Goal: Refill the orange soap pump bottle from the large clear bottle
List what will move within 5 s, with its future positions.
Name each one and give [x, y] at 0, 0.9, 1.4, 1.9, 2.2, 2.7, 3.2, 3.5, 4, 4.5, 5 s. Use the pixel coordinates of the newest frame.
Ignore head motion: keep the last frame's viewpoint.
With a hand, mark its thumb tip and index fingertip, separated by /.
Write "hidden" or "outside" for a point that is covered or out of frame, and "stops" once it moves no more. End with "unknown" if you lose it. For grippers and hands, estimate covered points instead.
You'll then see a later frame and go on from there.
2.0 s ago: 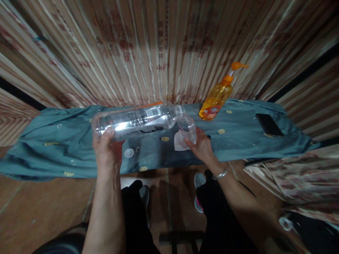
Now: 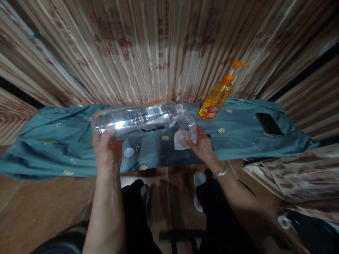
large clear plastic bottle with orange label: [137, 119] [137, 119] [137, 119] [137, 119] [137, 119] [138, 119] [138, 119] [139, 120] [142, 120] [144, 120] [144, 119]
left hand: [118, 127]/[109, 116] [119, 127]/[111, 119] [119, 127]/[112, 120] [120, 127]/[107, 112] [119, 126]/[109, 113] [119, 126]/[109, 117] [120, 126]/[110, 115] [121, 126]/[111, 114] [119, 127]/[113, 118] [127, 130]/[118, 120] [123, 129]/[122, 124]

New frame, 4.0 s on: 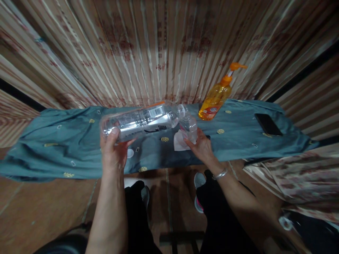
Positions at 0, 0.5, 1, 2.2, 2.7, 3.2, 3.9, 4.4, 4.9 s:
large clear plastic bottle with orange label: [142, 122] [144, 122] [144, 121] [139, 121] [135, 123] stops
left hand: [120, 129]/[114, 120] [127, 132]/[119, 122] [124, 130]/[123, 126] [119, 128]/[122, 128] [113, 130]/[117, 128] stops

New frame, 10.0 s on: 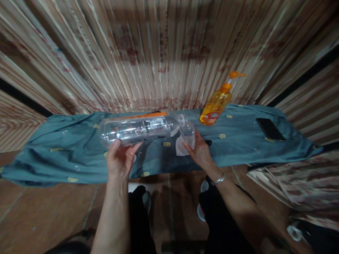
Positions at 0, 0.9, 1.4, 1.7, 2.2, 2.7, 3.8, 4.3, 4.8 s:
left hand: [122, 139]/[121, 139] [123, 138]/[121, 135] [123, 137]/[123, 132] [124, 137]/[122, 134] [123, 138]/[121, 133] [123, 138]/[122, 135] [125, 139]/[123, 138] [125, 138]/[124, 135] [126, 138]/[123, 132]

